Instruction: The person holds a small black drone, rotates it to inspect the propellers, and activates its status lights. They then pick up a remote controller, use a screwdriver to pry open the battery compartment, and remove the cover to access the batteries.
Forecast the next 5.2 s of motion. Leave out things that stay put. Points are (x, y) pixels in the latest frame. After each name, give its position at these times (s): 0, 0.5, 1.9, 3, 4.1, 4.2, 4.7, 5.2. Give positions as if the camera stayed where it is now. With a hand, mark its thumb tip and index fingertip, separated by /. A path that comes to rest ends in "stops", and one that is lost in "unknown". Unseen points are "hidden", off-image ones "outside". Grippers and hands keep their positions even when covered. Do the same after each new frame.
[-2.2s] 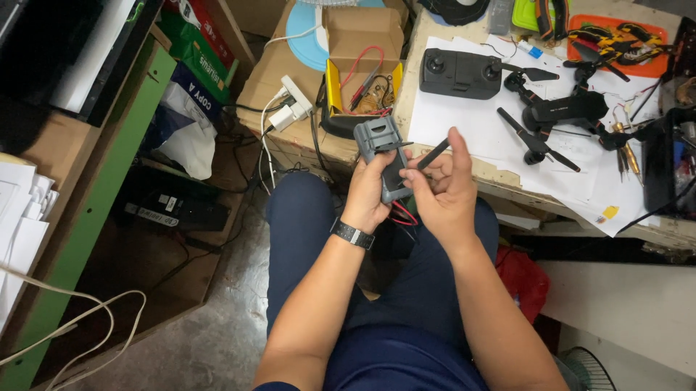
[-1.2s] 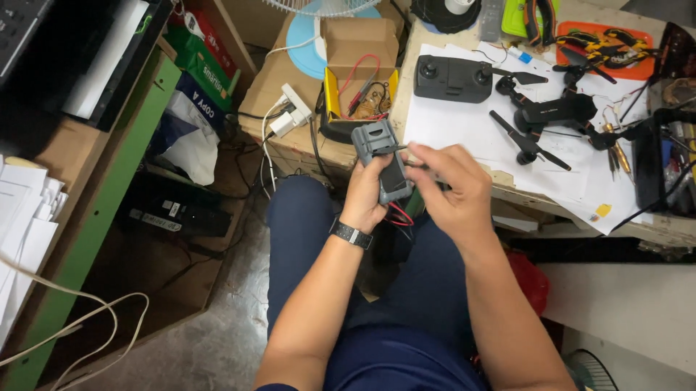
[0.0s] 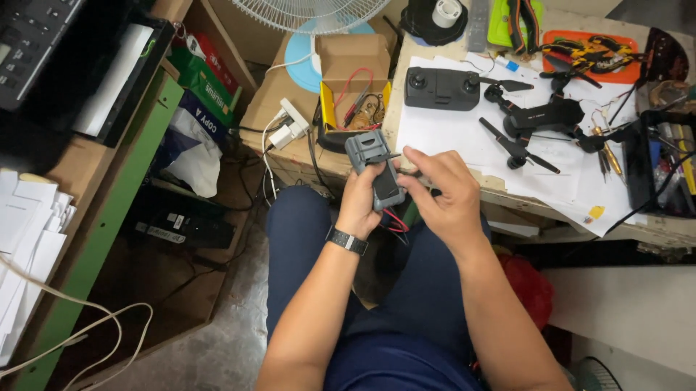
gray digital multimeter: (375, 169) (376, 168) (388, 173) (419, 175) (409, 151) (405, 149) (402, 144) (411, 139)
black-handled screwdriver: (409, 171) (411, 169) (636, 157) (562, 163) stops
left hand: (384, 161)/(381, 157) (386, 160)/(383, 156) (399, 168)/(404, 157) (433, 179)/(438, 165) (396, 144)/(415, 134) (396, 143)/(410, 130) (416, 149)/(403, 125) (433, 155)/(401, 114)
right hand: (402, 177)/(406, 149) (405, 176)/(411, 146) (656, 167)/(672, 151) (516, 163)/(516, 146) (443, 181)/(440, 164) (434, 186)/(441, 157) (418, 185)/(438, 157) (419, 180)/(424, 166)

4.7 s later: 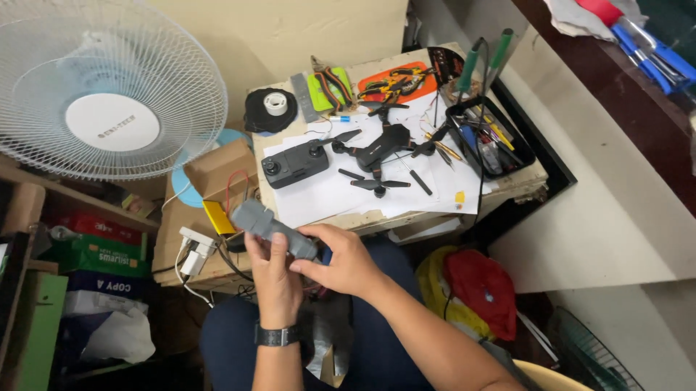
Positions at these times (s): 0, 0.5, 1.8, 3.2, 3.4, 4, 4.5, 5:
gray digital multimeter: (275, 230) (290, 217) (303, 204) (298, 198) stops
left hand: (278, 235)/(263, 217) (307, 225)/(268, 204) (312, 231)/(290, 212) (343, 223)/(329, 202) (343, 231)/(328, 203) (341, 222)/(341, 201) (334, 225)/(337, 206) (332, 223)/(337, 204)
right hand: (294, 264)/(300, 231) (305, 252)/(307, 237) (324, 225)/(325, 211) (339, 217)/(328, 222) (335, 230)/(327, 223) (309, 317)/(263, 282) (310, 304)/(272, 286) (292, 295)/(272, 288)

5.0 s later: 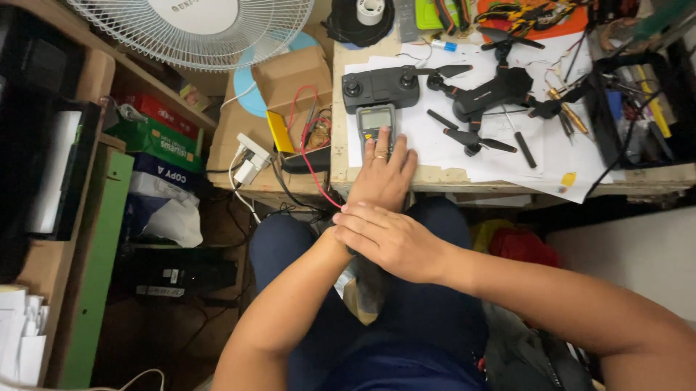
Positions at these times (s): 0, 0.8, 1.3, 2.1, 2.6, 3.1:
left hand: (403, 171)/(413, 151) (392, 168)/(371, 129) (379, 146)/(367, 117) (390, 152)/(376, 120) (391, 155)/(376, 125) (390, 156)/(375, 130)
right hand: (354, 242)/(334, 229) (515, 196)/(513, 177) (524, 163)/(534, 143) (532, 166)/(527, 142) (525, 166)/(520, 140) (522, 169)/(519, 141)

